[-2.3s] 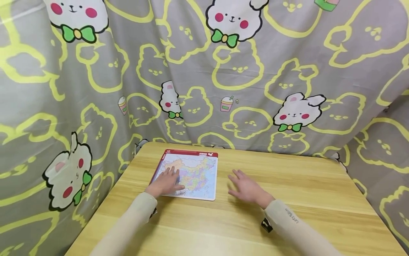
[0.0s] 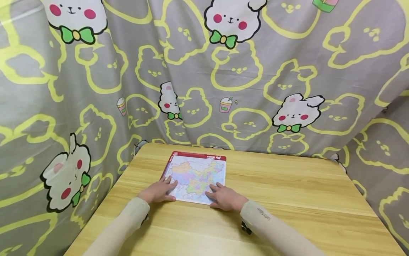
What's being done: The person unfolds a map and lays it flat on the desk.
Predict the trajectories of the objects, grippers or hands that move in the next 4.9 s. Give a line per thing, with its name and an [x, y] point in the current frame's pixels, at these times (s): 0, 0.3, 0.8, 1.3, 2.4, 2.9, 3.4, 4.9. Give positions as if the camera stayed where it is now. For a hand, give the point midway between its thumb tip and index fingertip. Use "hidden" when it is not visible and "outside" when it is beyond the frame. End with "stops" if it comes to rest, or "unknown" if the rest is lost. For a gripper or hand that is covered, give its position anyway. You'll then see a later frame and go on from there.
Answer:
foldable map with red border: [194, 176] [199, 178] [206, 180] [214, 181] [230, 185] [236, 186] [238, 186] [235, 188]
right hand: [207, 202] [211, 203] [220, 207] [229, 209] [248, 213] [255, 215] [257, 214] [266, 207]

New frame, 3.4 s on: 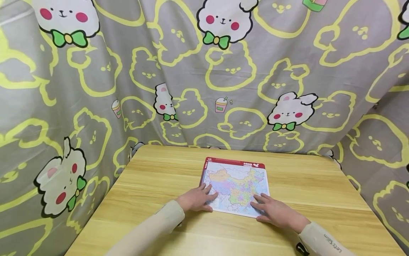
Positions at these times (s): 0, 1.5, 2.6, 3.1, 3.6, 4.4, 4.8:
foldable map with red border: [235, 186] [232, 187] [228, 186] stops
right hand: [254, 212] [262, 205] [262, 195] [262, 191] [261, 188] [250, 198] [236, 209]

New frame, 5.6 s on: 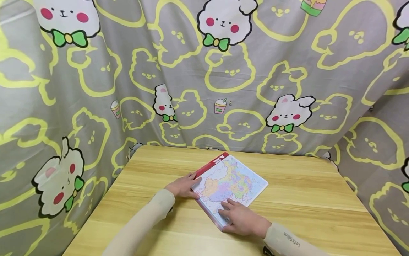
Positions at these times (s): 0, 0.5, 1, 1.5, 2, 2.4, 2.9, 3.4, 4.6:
foldable map with red border: [226, 187] [226, 188] [225, 188] [225, 187] [226, 187] [226, 187] [226, 186] [226, 183] [228, 178]
left hand: [201, 189] [200, 191] [200, 193] [201, 195] [201, 197] [201, 199] [202, 202] [203, 203] [208, 201]
right hand: [220, 223] [220, 224] [222, 224] [227, 222] [231, 221] [235, 220] [239, 216] [240, 211] [244, 202]

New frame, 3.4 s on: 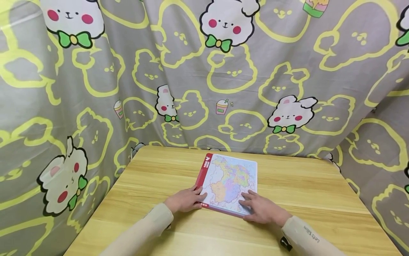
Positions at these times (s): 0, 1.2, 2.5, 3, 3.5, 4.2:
right hand: [242, 212] [245, 203] [216, 200] [211, 201] [211, 200] [214, 193]

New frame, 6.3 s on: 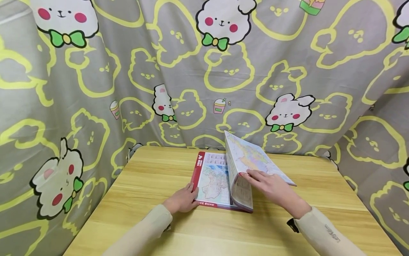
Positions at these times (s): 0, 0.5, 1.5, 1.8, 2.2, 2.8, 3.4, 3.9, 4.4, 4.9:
foldable map with red border: [236, 174] [237, 172] [240, 165] [241, 167] [240, 168] [237, 171] [233, 173] [230, 176] stops
left hand: [199, 198] [193, 197] [181, 195] [177, 194] [170, 193] [164, 192] [157, 191] stops
right hand: [250, 179] [259, 179] [275, 179] [277, 180] [280, 183] [279, 189] [277, 200] [270, 206] [269, 210] [268, 211]

